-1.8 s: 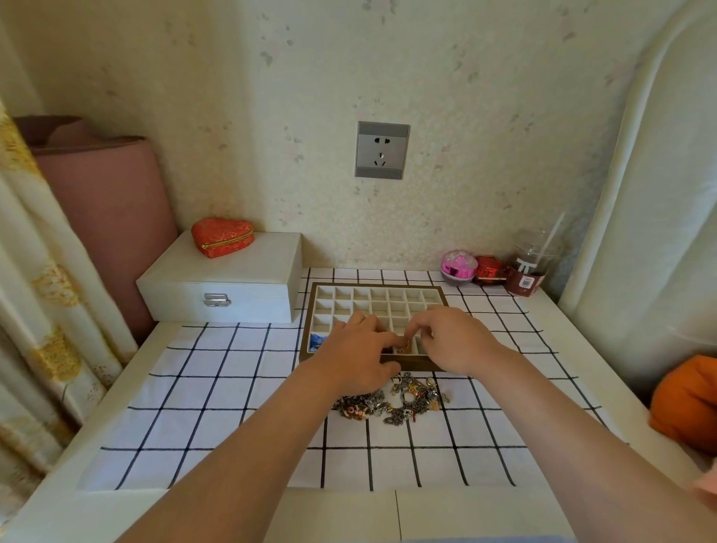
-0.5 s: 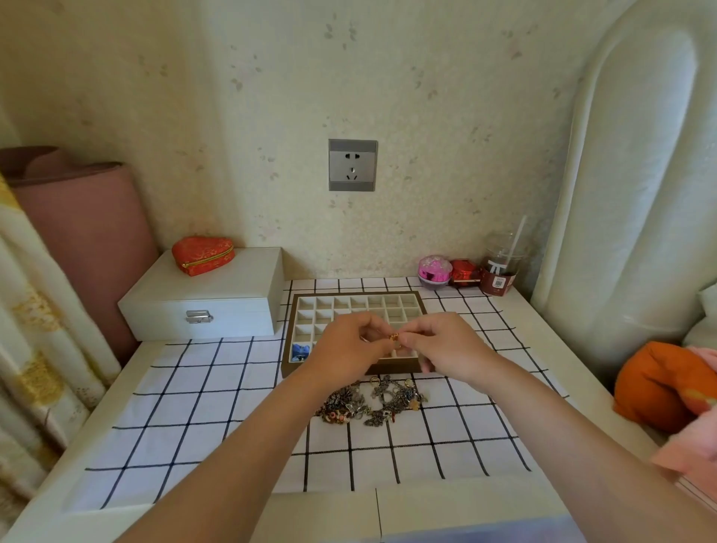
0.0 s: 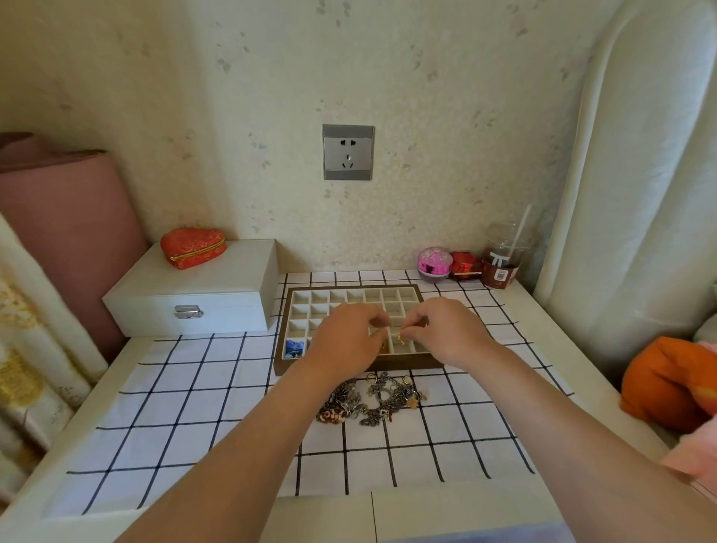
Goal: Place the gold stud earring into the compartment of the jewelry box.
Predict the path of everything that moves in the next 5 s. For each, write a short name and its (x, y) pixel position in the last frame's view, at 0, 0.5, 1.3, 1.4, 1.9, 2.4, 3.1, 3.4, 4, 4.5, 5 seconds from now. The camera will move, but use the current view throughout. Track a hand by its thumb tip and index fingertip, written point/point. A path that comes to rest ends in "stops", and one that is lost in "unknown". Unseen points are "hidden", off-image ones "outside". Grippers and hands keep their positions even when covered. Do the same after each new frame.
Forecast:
gold stud earring: (402, 339) hidden hidden hidden (381, 347) stops
small gold earring: hidden hidden hidden hidden hidden (395, 331) (416, 340) (411, 343) (402, 350) stops
pale gold earring: hidden hidden hidden hidden hidden hidden hidden hidden hidden (401, 378) (411, 325)
left hand: (387, 327)/(391, 319) (399, 357)/(400, 331) (362, 369)/(372, 367) (362, 376)/(377, 370) (363, 383)/(376, 371) (398, 336)/(396, 328) (414, 363)/(416, 332) (407, 367)/(413, 334) (395, 374)/(404, 371) (392, 375)/(403, 368) (419, 326)/(415, 323)
right hand: (402, 329)/(401, 330) (402, 336)/(399, 342) (375, 369)/(366, 372) (373, 372)/(370, 377) (376, 384)/(375, 378) (398, 333)/(396, 329) (419, 336)/(416, 341) (421, 337)/(414, 341) (406, 376)/(401, 380) (406, 378)/(402, 377) (414, 329)/(414, 323)

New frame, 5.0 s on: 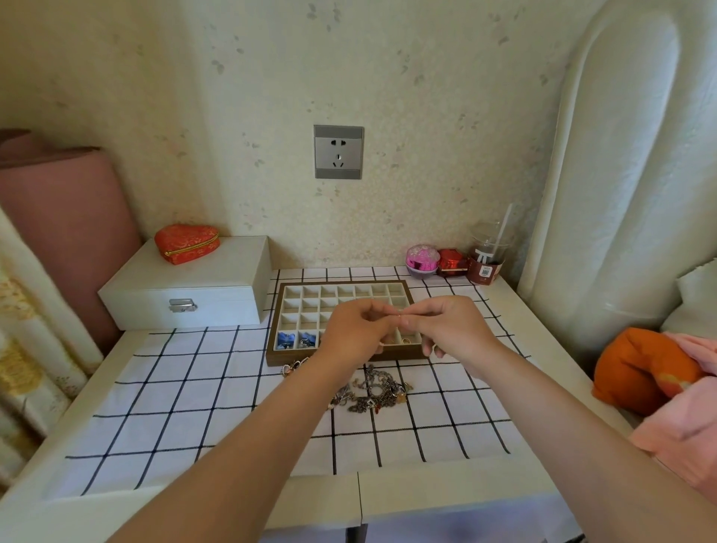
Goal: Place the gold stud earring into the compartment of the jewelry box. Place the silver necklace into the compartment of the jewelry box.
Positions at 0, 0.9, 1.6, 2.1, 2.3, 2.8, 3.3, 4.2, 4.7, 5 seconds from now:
pale gold earring: (397, 317) (407, 336) hidden hidden hidden hidden hidden (407, 339) stops
silver pendant necklace: hidden hidden hidden (376, 384) (377, 366) (386, 326) (393, 315) (399, 307) (395, 304) (404, 309)
left hand: (404, 317)/(400, 314) (405, 344)/(409, 320) (386, 370)/(393, 370) (361, 382)/(374, 362) (372, 359)/(389, 329) (378, 325)/(372, 347) (335, 264)/(330, 286) (317, 255)/(314, 283) (361, 194)/(373, 216) (399, 210)/(406, 230)
right hand: (400, 320)/(399, 315) (412, 329)/(410, 330) (392, 369)/(389, 370) (395, 380)/(386, 378) (385, 365)/(383, 359) (391, 314)/(381, 293) (402, 310)/(384, 303) (427, 304)/(401, 308) (398, 307)/(397, 304) (409, 313)/(400, 311)

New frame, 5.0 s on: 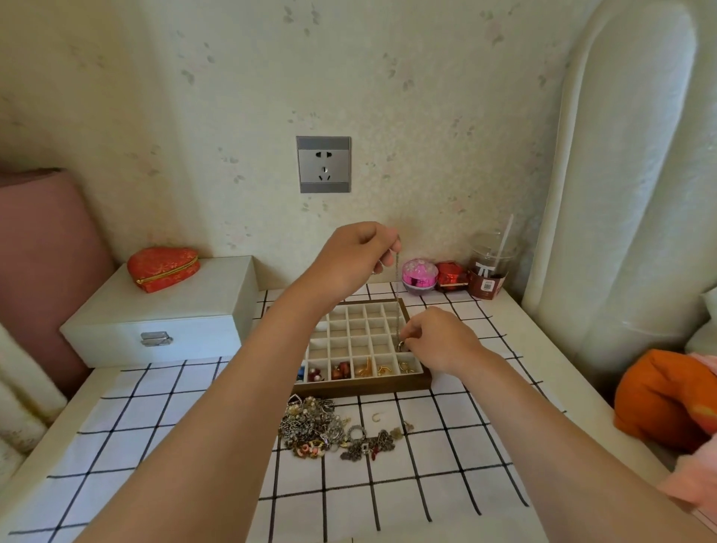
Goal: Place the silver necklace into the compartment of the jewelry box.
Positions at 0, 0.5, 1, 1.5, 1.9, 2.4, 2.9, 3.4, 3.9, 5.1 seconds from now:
left hand: (390, 229)/(399, 251) (402, 271)/(401, 282) (406, 299)/(405, 308) (390, 311)/(393, 315) (406, 322)/(405, 317) (393, 352)/(406, 338) (394, 358)/(403, 335) (379, 389)/(390, 387) (380, 431)/(387, 415) (361, 316)/(371, 314)
right hand: (407, 337)/(397, 335) (401, 314)/(398, 324) (399, 318)/(392, 311) (397, 343)/(391, 328) (396, 328)/(398, 329) (415, 343)/(398, 337) (407, 353)/(393, 339) (406, 396)/(387, 395) (403, 417)/(390, 413) (372, 318)/(372, 320)

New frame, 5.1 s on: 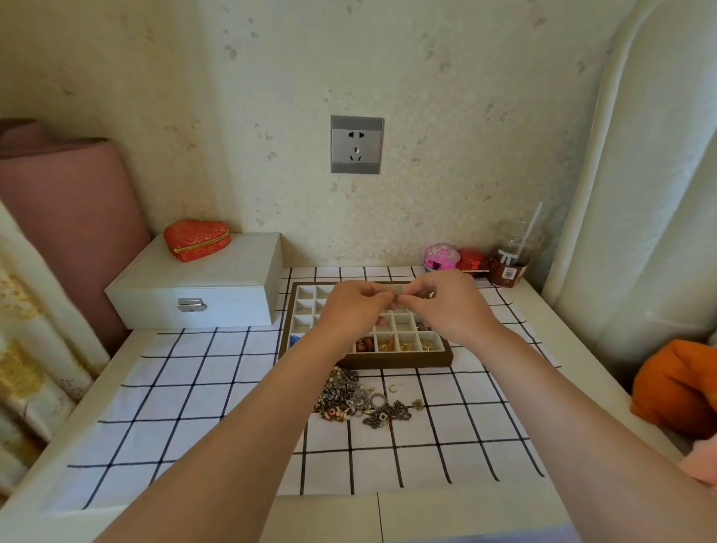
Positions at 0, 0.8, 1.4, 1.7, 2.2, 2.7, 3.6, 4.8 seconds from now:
small silver earring: (397, 297) (400, 321) (402, 327) stops
gold flower earring: (418, 404) (418, 404) (418, 404) (418, 404) (408, 385) (401, 314) hidden hidden
left hand: (389, 292)/(398, 292) (394, 336)/(389, 315) (400, 337)/(394, 314) (416, 374)/(408, 371) (403, 396)/(407, 378) (401, 320)/(400, 311) (395, 342)/(392, 313) (370, 389)/(376, 376)
right hand: (399, 295)/(399, 297) (407, 315)/(401, 320) (422, 321)/(403, 321) (420, 384)/(409, 381) (409, 388)/(407, 388) (402, 311)/(398, 315) (403, 317)/(400, 323) (373, 392)/(367, 386)

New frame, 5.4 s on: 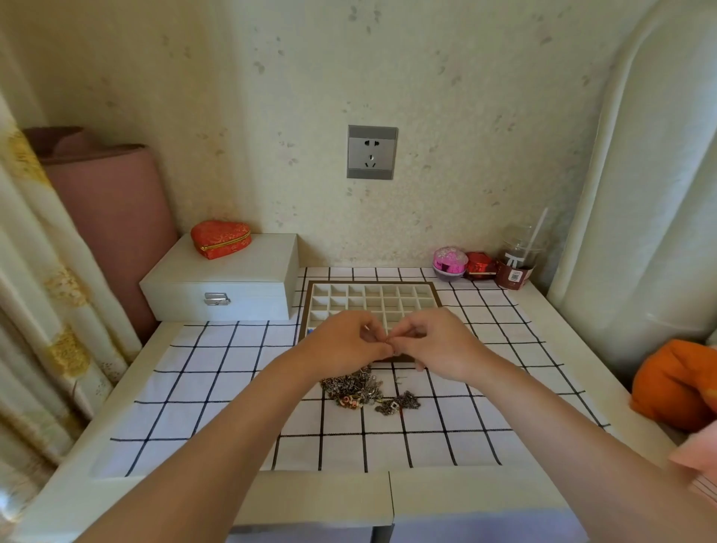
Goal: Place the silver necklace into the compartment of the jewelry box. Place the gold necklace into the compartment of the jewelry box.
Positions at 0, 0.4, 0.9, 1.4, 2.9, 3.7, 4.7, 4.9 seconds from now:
silver ring: (388, 339) (387, 307) (390, 319) hidden hidden hidden hidden hidden
antique gold necklace: (397, 403) (397, 403) (397, 403) (397, 403) (409, 401) (404, 382) (366, 256) (358, 264)
left hand: (394, 346)/(386, 341) (383, 305)/(382, 297) (383, 332)/(378, 310) (384, 338)/(382, 316) (410, 387)/(411, 380) (398, 299)/(402, 307) (326, 204)/(334, 209) (326, 203)/(332, 205)
right hand: (389, 341)/(387, 341) (393, 303)/(393, 302) (389, 313)/(387, 316) (401, 314)/(388, 318) (419, 393)/(415, 391) (418, 296)/(409, 284) (384, 287)/(382, 291) (376, 291)/(375, 290)

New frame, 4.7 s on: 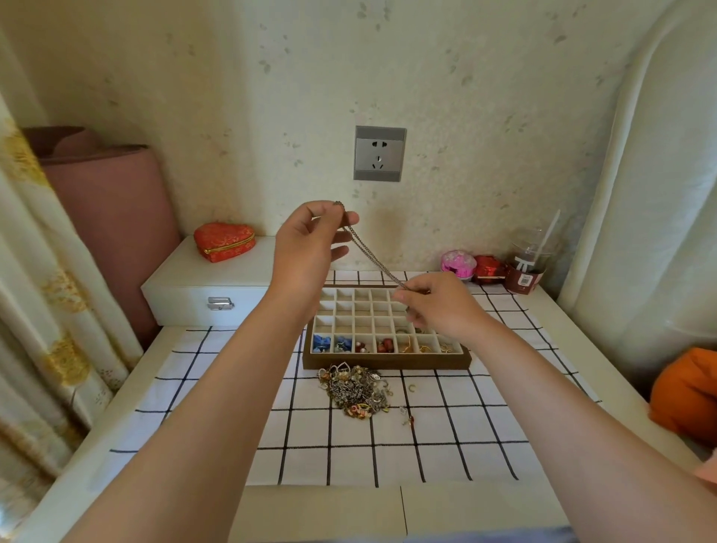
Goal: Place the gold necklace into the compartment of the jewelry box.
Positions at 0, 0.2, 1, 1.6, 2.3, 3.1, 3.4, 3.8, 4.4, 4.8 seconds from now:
antique gold necklace: (375, 261) (367, 269) (383, 299) (382, 323) (383, 327) (383, 328) (383, 328) (383, 328) (383, 328) hidden
small silver hoop earring: hidden hidden hidden hidden hidden hidden (381, 386) (384, 334) (368, 294) (363, 317)
left hand: (336, 206)/(344, 212) (334, 205)/(340, 208) (386, 254)/(393, 256) (384, 302)/(385, 303) (382, 331)/(384, 320) (386, 383)/(390, 374) (373, 393)/(379, 385) (384, 344)/(385, 331) (363, 295)/(367, 285) (353, 340)/(350, 309)
right hand: (393, 292)/(390, 296) (384, 296)/(383, 295) (384, 286)/(391, 300) (395, 316)/(382, 310) (397, 325)/(376, 321) (395, 384)/(383, 382) (387, 392)/(380, 388) (388, 337)/(386, 339) (373, 291)/(369, 297) (366, 318)/(363, 326)

